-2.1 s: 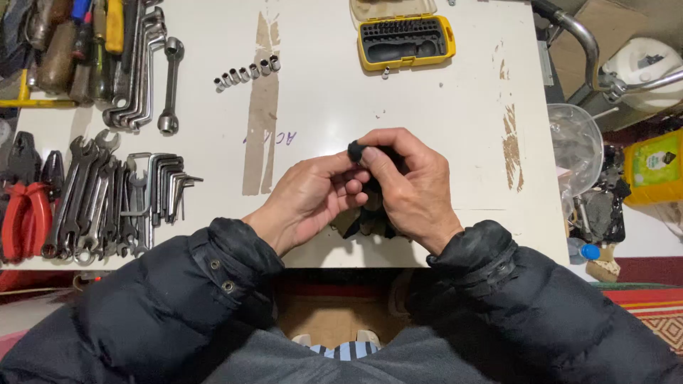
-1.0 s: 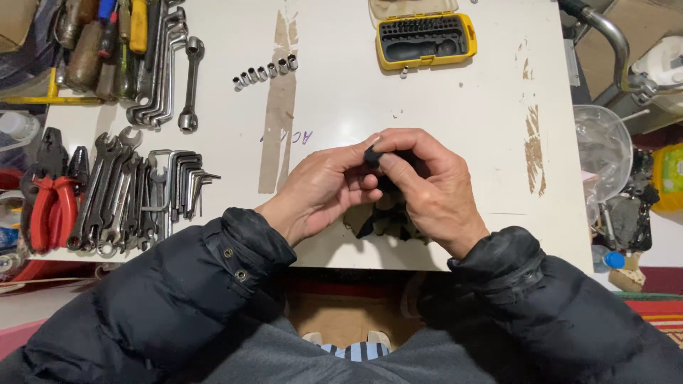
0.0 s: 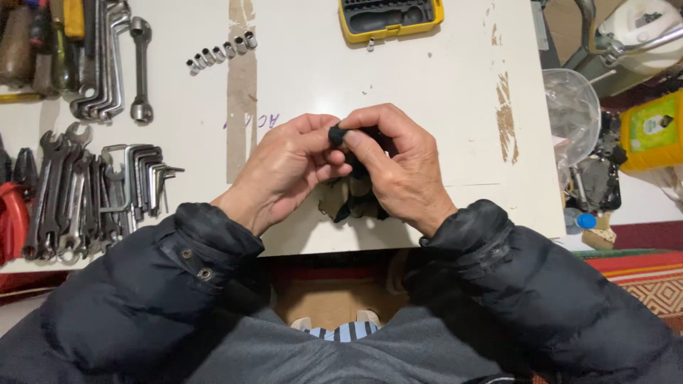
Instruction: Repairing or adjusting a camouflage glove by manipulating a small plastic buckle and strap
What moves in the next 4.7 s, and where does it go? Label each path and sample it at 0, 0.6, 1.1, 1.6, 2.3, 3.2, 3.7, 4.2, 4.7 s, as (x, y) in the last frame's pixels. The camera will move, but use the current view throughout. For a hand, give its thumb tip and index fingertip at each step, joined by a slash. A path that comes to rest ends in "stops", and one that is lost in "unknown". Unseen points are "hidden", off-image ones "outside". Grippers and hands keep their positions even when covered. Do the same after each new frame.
camouflage cloth: (355, 189) (350, 192) (356, 193) (358, 192) (356, 190) (354, 193) (357, 194) (359, 193) (347, 204)
left hand: (337, 127)/(340, 126) (344, 137)/(347, 132) (344, 143)/(352, 138) (349, 138)/(351, 138) (342, 134)/(343, 129) (342, 133)/(336, 156) (340, 138)/(342, 156) (345, 143)/(340, 154) (349, 137)/(335, 165)
right hand: (352, 127)/(344, 120) (347, 136)/(341, 132) (357, 132)/(355, 127) (359, 131)/(357, 126) (356, 137)/(356, 123) (359, 146)/(359, 138) (361, 148)/(363, 138) (370, 149)/(367, 137) (357, 160)/(356, 152)

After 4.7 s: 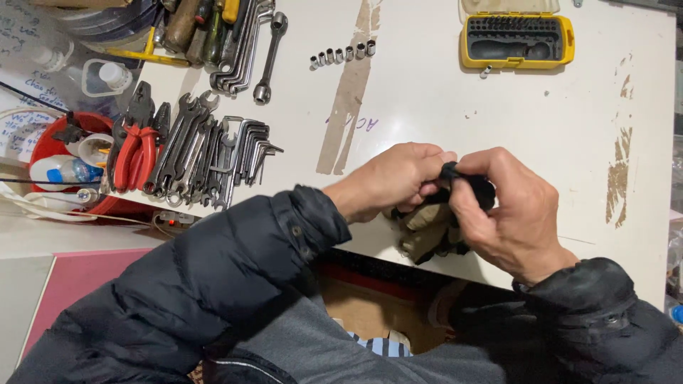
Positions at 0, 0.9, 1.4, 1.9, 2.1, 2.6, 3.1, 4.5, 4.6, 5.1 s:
left hand: (456, 155)/(435, 178) (452, 156)/(437, 174) (450, 158)/(436, 179) (453, 150)/(437, 177) (454, 160)/(439, 170) (453, 142)/(439, 173) (457, 149)/(467, 144) (451, 156)/(450, 160) (454, 160)/(454, 156) (449, 160)/(444, 182)
right hand: (461, 179)/(463, 171) (462, 178)/(461, 171) (461, 170)/(470, 166) (463, 171)/(468, 165) (469, 169)/(479, 160) (462, 170)/(463, 165) (470, 159)/(474, 152) (461, 168)/(459, 162) (468, 167)/(464, 155) (467, 176)/(459, 170)

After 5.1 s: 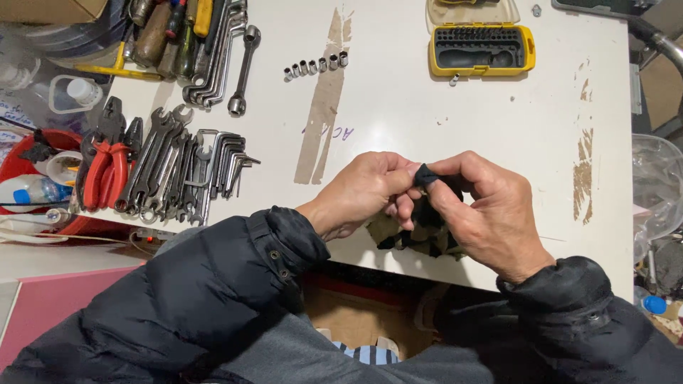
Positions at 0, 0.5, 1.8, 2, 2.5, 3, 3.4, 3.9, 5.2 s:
left hand: (420, 167)/(417, 188) (421, 169)/(421, 181) (424, 178)/(427, 177) (420, 178)/(423, 186) (417, 166)/(409, 189) (420, 167)/(412, 185) (420, 164)/(410, 189) (420, 180)/(423, 177) (421, 174)/(413, 179)
right hand: (437, 183)/(429, 177) (433, 184)/(435, 183) (437, 179)/(442, 181) (437, 185)/(438, 188) (431, 174)/(421, 162) (430, 180)/(428, 172) (432, 186)/(425, 178) (435, 183)/(432, 176) (432, 192)/(428, 187)

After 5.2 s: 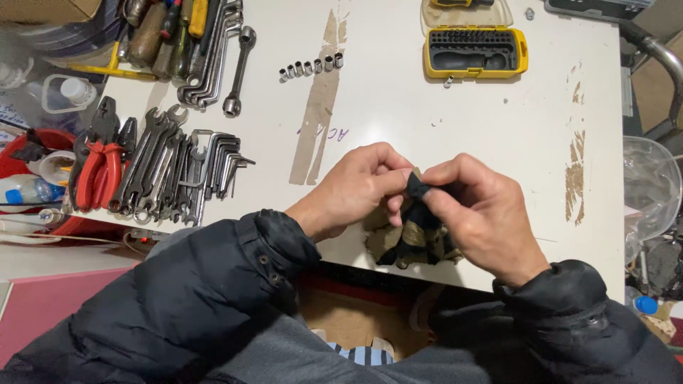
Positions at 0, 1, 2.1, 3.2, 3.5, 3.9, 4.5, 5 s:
left hand: (416, 173)/(409, 178) (415, 181)/(415, 182) (420, 181)/(417, 184) (415, 184)/(415, 187) (413, 170)/(399, 199) (407, 149)/(405, 178) (414, 158)/(400, 183) (415, 158)/(403, 184)
right hand: (428, 192)/(423, 186) (425, 188)/(432, 188) (432, 187)/(441, 183) (430, 187)/(438, 185) (428, 194)/(423, 187) (437, 169)/(432, 168) (428, 185)/(415, 165) (429, 179)/(426, 173)

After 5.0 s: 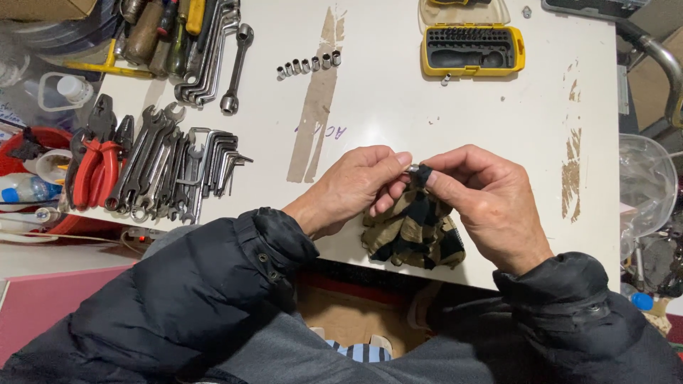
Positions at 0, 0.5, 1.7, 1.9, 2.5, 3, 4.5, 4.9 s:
small chrome socket: (413, 167) (413, 166) (412, 170) (412, 171) (413, 167) (418, 172) (425, 176) (425, 170)
left hand: (411, 155)/(399, 181) (410, 154)/(400, 178) (412, 171)/(424, 171) (412, 163)/(418, 169) (409, 160)/(420, 163) (413, 165)/(409, 169) (420, 177)/(413, 182) (421, 168)/(415, 175)
right hand: (425, 176)/(422, 170) (436, 174)/(434, 162) (408, 189)/(422, 173) (420, 181)/(428, 170) (428, 177)/(428, 155) (427, 180)/(430, 171) (428, 189)/(429, 171) (431, 188)/(431, 177)

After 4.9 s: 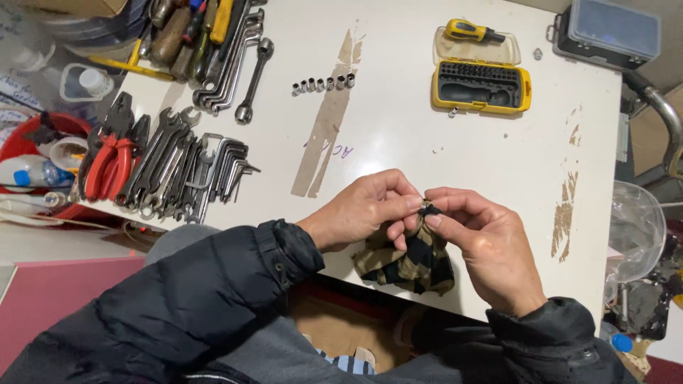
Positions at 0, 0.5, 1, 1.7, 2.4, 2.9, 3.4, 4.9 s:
small chrome socket: (425, 204) (414, 206) (408, 211) hidden hidden hidden hidden hidden
left hand: (422, 202)/(414, 207) (411, 192)/(413, 203) (407, 205)/(406, 212) (408, 212)/(404, 217) (401, 208)/(403, 217) (407, 215)/(409, 215) (404, 214)/(401, 231) (405, 203)/(404, 231)
right hand: (429, 221)/(430, 211) (423, 214)/(422, 199) (416, 225)/(410, 211) (412, 222)/(405, 214) (410, 225)/(406, 219) (413, 222)/(415, 213) (414, 222)/(412, 210) (413, 221)/(408, 221)

